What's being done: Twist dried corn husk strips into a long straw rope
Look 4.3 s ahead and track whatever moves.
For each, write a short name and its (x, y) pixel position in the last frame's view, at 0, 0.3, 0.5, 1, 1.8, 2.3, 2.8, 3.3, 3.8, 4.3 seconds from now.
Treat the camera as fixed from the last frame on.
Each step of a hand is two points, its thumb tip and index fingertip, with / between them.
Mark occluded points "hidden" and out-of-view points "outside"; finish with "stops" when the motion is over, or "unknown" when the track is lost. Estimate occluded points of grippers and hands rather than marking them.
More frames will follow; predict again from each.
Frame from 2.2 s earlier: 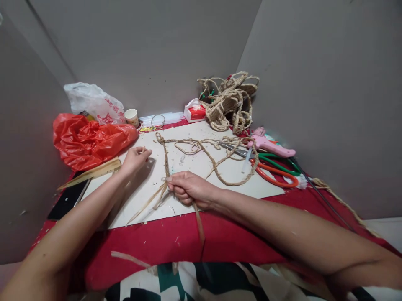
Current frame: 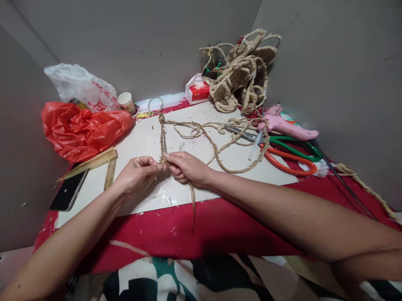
left hand: (166, 167)/(158, 170) (165, 169)/(160, 170) (161, 166)/(159, 163) (159, 167)/(159, 173) (161, 175)/(159, 184) (161, 184)/(166, 177) (158, 168)/(159, 172) (159, 170)/(160, 174) (161, 180)/(166, 171) (157, 172)/(163, 169)
right hand: (162, 156)/(168, 168) (161, 165)/(168, 170) (160, 163)/(167, 171) (161, 166)/(166, 174) (161, 168)/(172, 176) (160, 170)/(167, 179) (158, 169)/(165, 177) (159, 166)/(170, 175) (161, 163)/(172, 172) (160, 162)/(171, 171)

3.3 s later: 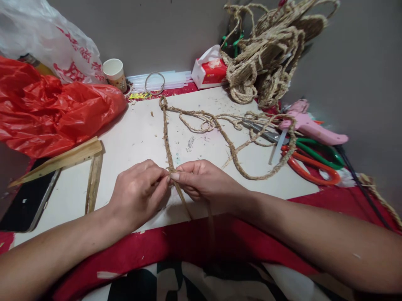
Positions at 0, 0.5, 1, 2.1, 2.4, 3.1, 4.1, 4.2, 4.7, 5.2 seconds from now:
left hand: (167, 179)/(167, 182) (170, 192)/(176, 180) (167, 185)/(177, 181) (174, 172)/(169, 183) (175, 171)/(168, 184) (175, 173)/(168, 190) (176, 174)/(168, 186) (177, 176)/(170, 187) (171, 180)/(172, 194) (183, 199)/(183, 194)
right hand: (169, 175)/(184, 187) (172, 170)/(186, 181) (174, 171)/(187, 183) (172, 178)/(177, 186) (175, 179)/(179, 189) (176, 185)/(182, 204) (170, 172)/(176, 181) (164, 177)/(177, 190) (165, 178)/(180, 194) (165, 183)/(180, 200)

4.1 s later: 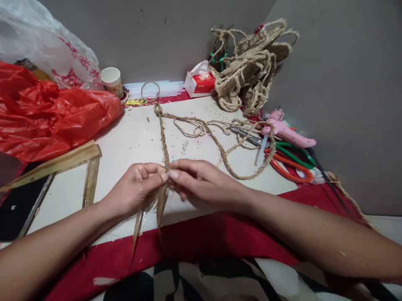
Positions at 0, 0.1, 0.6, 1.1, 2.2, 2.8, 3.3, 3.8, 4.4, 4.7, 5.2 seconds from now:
braided corn husk rope: (165, 149) (165, 148) (165, 151) (164, 153) (161, 157) (158, 168) (157, 170) (155, 157) stops
wide dried corn husk strip: (58, 164) (58, 164) (58, 164) (58, 164) (58, 164) (62, 167) (67, 148) (381, 242) (200, 230) (201, 230) (179, 229)
left hand: (174, 174)/(166, 186) (175, 175)/(168, 186) (170, 180)/(170, 194) (181, 197)/(181, 194) (170, 183)/(170, 190) (165, 188)/(169, 191) (165, 188)/(164, 196) (169, 184)/(169, 193) (168, 180)/(166, 188) (167, 179)/(165, 187) (166, 177)/(165, 186)
right hand: (169, 172)/(174, 181) (163, 177)/(175, 190) (163, 178)/(178, 193) (163, 183)/(178, 199) (181, 192)/(186, 204) (90, 161)/(97, 160) (74, 133)/(77, 131) (170, 176)/(176, 172) (157, 205)/(154, 196) (160, 206)/(160, 192) (157, 212)/(166, 216)

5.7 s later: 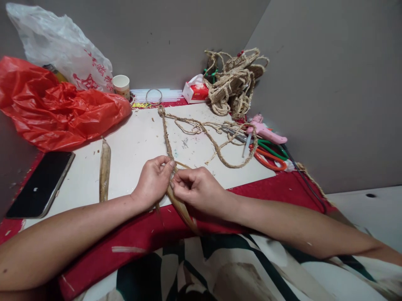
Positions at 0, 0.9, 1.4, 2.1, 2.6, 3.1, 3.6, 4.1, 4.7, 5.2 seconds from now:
wide dried corn husk strip: (182, 210) (208, 218) (184, 219) (93, 175) stops

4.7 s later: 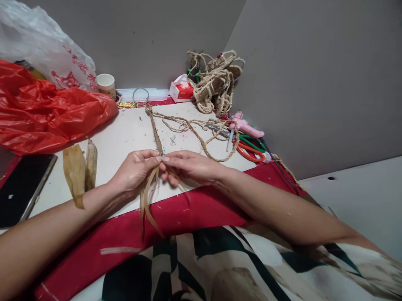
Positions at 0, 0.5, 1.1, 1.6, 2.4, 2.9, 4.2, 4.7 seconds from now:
braided corn husk rope: (156, 138) (158, 139) (159, 141) (159, 141) (156, 142) (157, 143) (167, 144) (175, 145)
left hand: (168, 159)/(162, 163) (166, 163)/(164, 160) (171, 175)/(170, 160) (167, 163)/(168, 165) (166, 165)/(163, 176) (168, 165)/(167, 178) (171, 179)/(165, 180) (172, 166)/(163, 171)
right hand: (161, 156)/(164, 167) (162, 161)/(172, 169) (161, 166)/(167, 176) (163, 165)/(166, 173) (170, 169)/(176, 177) (164, 185)/(167, 193) (168, 166)/(180, 174) (171, 167)/(177, 170)

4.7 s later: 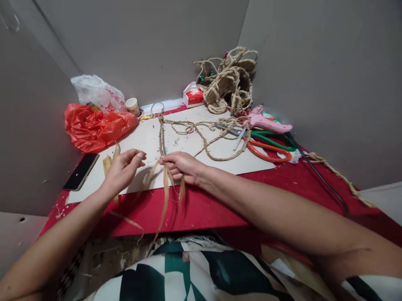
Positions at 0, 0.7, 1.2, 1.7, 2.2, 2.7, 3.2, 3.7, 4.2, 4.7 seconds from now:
left hand: (149, 157)/(150, 162) (167, 161)/(165, 170) (169, 161)/(164, 167) (169, 163)/(163, 168) (167, 163)/(166, 168) (162, 168)/(161, 173) (176, 197)/(172, 200) (164, 160)/(160, 170) (167, 166)/(163, 174) (166, 165)/(156, 174)
right hand: (161, 161)/(162, 163) (168, 166)/(170, 174) (170, 164)/(173, 174) (165, 201)/(174, 209) (161, 161)/(168, 172) (163, 162)/(166, 169) (164, 166)/(165, 169) (164, 165)/(166, 169) (168, 168)/(169, 175) (165, 173)/(168, 179)

